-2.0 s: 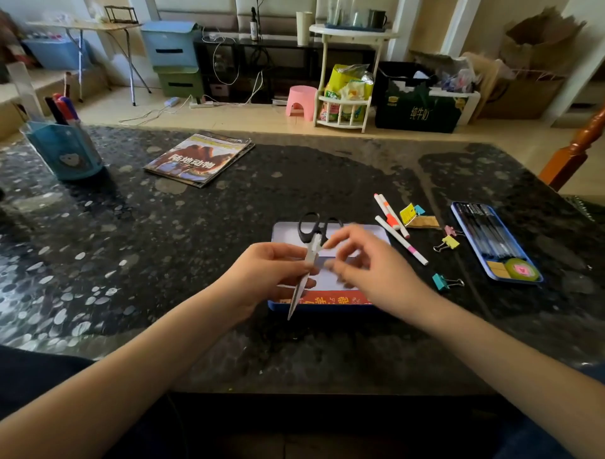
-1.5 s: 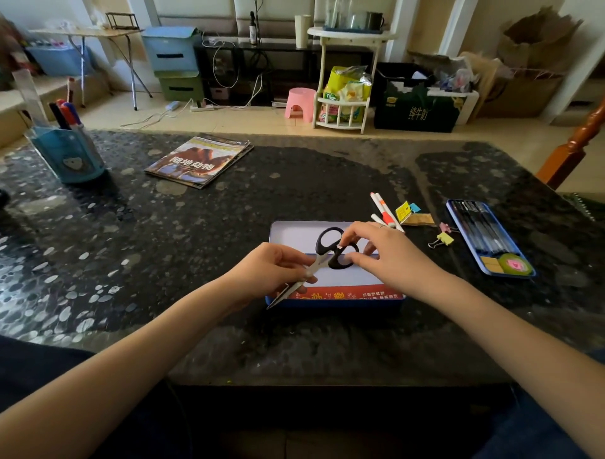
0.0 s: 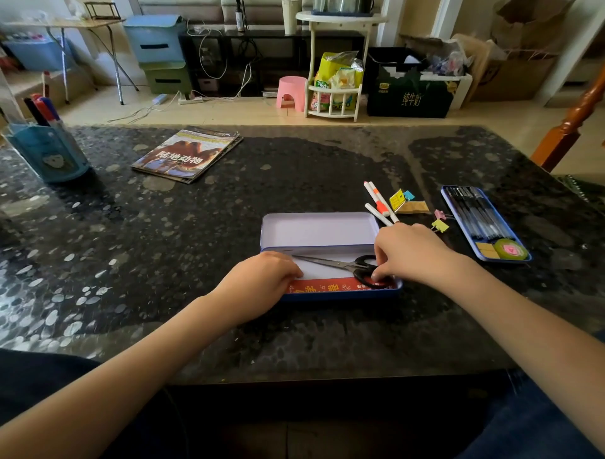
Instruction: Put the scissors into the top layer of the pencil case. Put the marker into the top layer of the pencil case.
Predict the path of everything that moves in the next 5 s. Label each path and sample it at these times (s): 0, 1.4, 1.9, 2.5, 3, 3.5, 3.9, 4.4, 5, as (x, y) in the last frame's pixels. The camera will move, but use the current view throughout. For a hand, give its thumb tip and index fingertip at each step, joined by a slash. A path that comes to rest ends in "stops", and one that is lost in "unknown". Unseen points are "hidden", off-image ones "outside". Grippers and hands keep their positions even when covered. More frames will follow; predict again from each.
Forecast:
white marker with pink band: (379, 215) (384, 217) (340, 233) (310, 291) stops
white marker with orange band: (384, 202) (384, 202) (384, 202) (384, 202) (384, 202) (376, 188) (315, 259) (314, 288) (312, 288)
left hand: (292, 272)/(305, 268) (272, 246)/(272, 241) (313, 267)/(318, 252) (289, 291)/(298, 290) (285, 265)/(290, 263) (281, 258)/(288, 257) (275, 250)/(278, 242) (285, 284)/(288, 285) (291, 276)/(293, 275)
right hand: (365, 271)/(377, 262) (393, 226)/(395, 230) (320, 246)/(328, 235) (326, 288)/(319, 289) (395, 202)/(389, 202) (386, 207)/(391, 204) (353, 263)/(339, 259) (344, 282)/(330, 281) (376, 203)/(376, 196)

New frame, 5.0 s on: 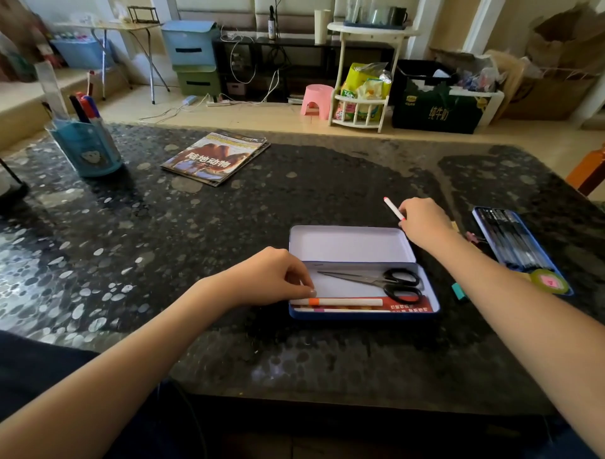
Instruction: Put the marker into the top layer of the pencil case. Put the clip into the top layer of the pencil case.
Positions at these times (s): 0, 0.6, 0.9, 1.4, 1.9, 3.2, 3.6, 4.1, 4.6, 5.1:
white marker with red cap: (396, 211) (383, 210) (378, 249) (359, 267) (343, 286) (347, 301) stops
left hand: (316, 291)/(317, 289) (315, 303)/(321, 301) (331, 293)/(335, 273) (326, 278)/(328, 267) (316, 289)/(318, 284) (319, 295)/(319, 294) (314, 297)/(320, 298) (317, 289)/(320, 290) (320, 283)/(332, 278) (324, 283)/(334, 278)
right hand: (405, 220)/(404, 213) (383, 229)/(375, 214) (358, 252)/(365, 242) (347, 260)/(347, 255) (358, 281)/(346, 274) (375, 286)/(378, 288) (457, 243)/(449, 240) (506, 246)/(499, 237) (486, 242)/(488, 229) (462, 249)/(462, 241)

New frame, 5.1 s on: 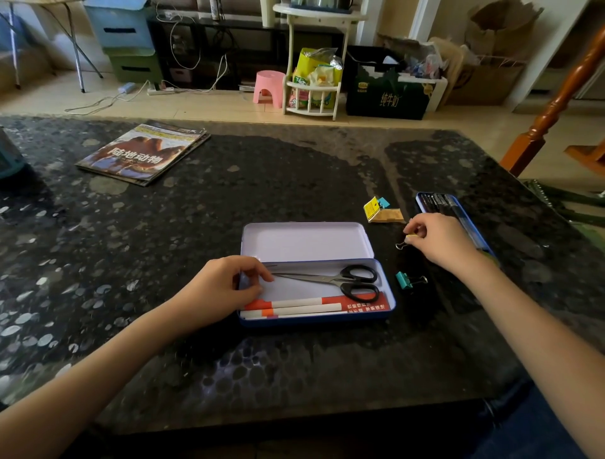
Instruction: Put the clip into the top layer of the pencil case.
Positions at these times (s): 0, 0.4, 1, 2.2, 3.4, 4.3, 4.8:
yellow binder clip: (405, 243) (405, 246) (285, 282) (267, 297) stops
teal binder clip: (406, 280) (406, 280) (406, 280) (399, 276) (249, 289) stops
left hand: (264, 287)/(275, 280) (254, 272)/(267, 263) (251, 268)/(261, 262) (269, 290)/(281, 279) (253, 262)/(261, 263) (252, 264)/(261, 250) (252, 264)/(264, 253)
right hand: (406, 237)/(406, 228) (406, 257)/(393, 238) (283, 285)/(276, 267) (397, 289)/(399, 272) (277, 264)/(271, 257) (419, 231)/(412, 206) (427, 241)/(427, 228)

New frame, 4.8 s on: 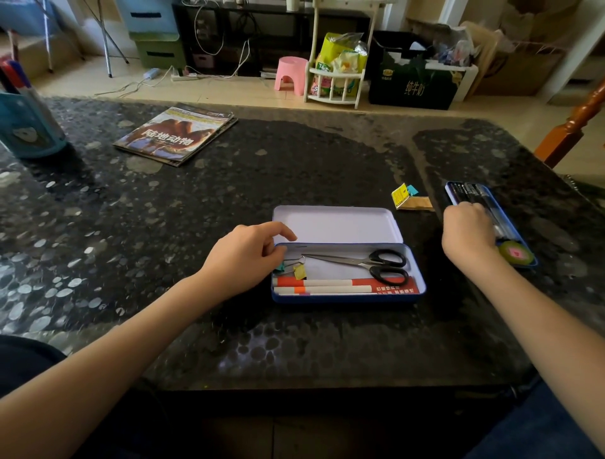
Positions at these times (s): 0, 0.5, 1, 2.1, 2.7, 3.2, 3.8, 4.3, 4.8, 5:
pink binder clip: hidden (347, 240) (312, 271) stops
light blue binder clip: (412, 190) (412, 190) (412, 190) (412, 190) (408, 191) (418, 172) (354, 271) (345, 276) (352, 273) (352, 273)
left hand: (284, 243)/(295, 233) (288, 247)/(301, 240) (295, 249)/(307, 252) (299, 249)/(311, 247) (298, 251)/(310, 250) (300, 251)/(312, 248) (297, 257)/(315, 264) (300, 258)/(317, 261) (308, 263)/(327, 257) (300, 257)/(325, 246)
right hand: (457, 230)/(457, 217) (340, 236)/(343, 239) (307, 263)/(312, 265) (399, 196)/(404, 177) (413, 192)/(405, 180) (419, 171)/(420, 170) (344, 257)/(351, 253) (335, 262)/(346, 264) (364, 238)/(364, 233) (367, 234)/(363, 226)

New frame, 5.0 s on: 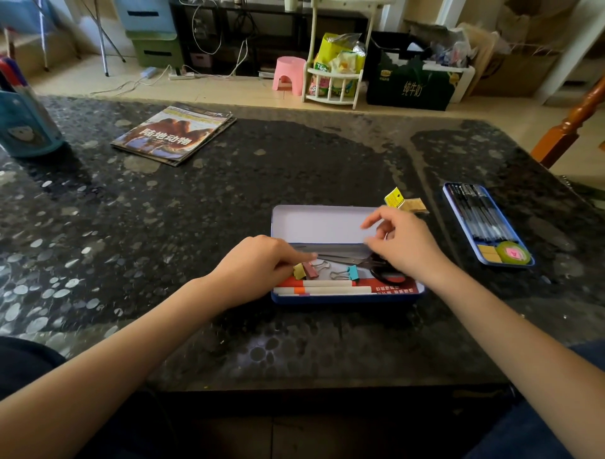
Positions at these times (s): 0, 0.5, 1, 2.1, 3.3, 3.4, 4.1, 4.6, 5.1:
tan packet with yellow label: (406, 203) (401, 203) (392, 266) (404, 279) (385, 270) (373, 251) (332, 259) (309, 252) (335, 245)
left hand: (300, 257)/(325, 246) (299, 254)/(317, 248) (311, 262)/(327, 260) (388, 286)/(390, 284) (313, 288)/(319, 266) (314, 289)/(319, 262) (315, 286)/(316, 271) (312, 282)/(306, 290) (313, 277)/(320, 257)
right hand: (366, 234)/(362, 225) (417, 207)/(391, 189) (389, 261)/(380, 245) (389, 266)/(385, 263) (373, 261)/(371, 254) (365, 241)/(365, 236) (332, 245)/(328, 244) (309, 237)/(307, 240) (335, 232)/(332, 232)

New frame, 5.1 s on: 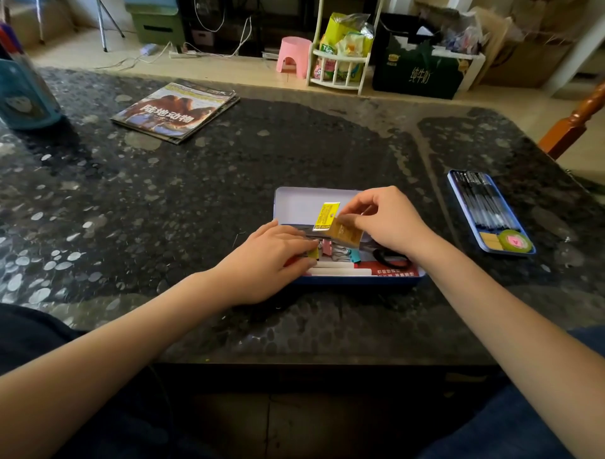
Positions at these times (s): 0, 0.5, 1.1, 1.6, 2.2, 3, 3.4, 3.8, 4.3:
yellow binder clip: (313, 253) (331, 251) (340, 253) (340, 253) (340, 253) (340, 253) (342, 251) (368, 226) (368, 240)
teal binder clip: (286, 238) (286, 238) (286, 238) (286, 238) (286, 238) (286, 238) (286, 238) (335, 236) (340, 234)
tan packet with yellow label: (338, 226) (330, 225) (317, 235) (304, 247) (316, 249) stops
left hand: (315, 258)/(322, 239) (327, 261)/(338, 247) (288, 224)/(286, 242) (284, 239)/(295, 227) (312, 258)/(314, 259) (330, 273)/(332, 245) (327, 262)/(331, 237) (326, 247)/(342, 232) (334, 240)/(349, 223)
right hand: (338, 214)/(335, 214) (331, 215)/(327, 213) (314, 223)/(312, 224) (319, 232)/(296, 236) (324, 242)/(317, 240) (359, 225)/(334, 228) (340, 254)/(338, 242) (365, 227)/(361, 215) (359, 240)/(357, 232)

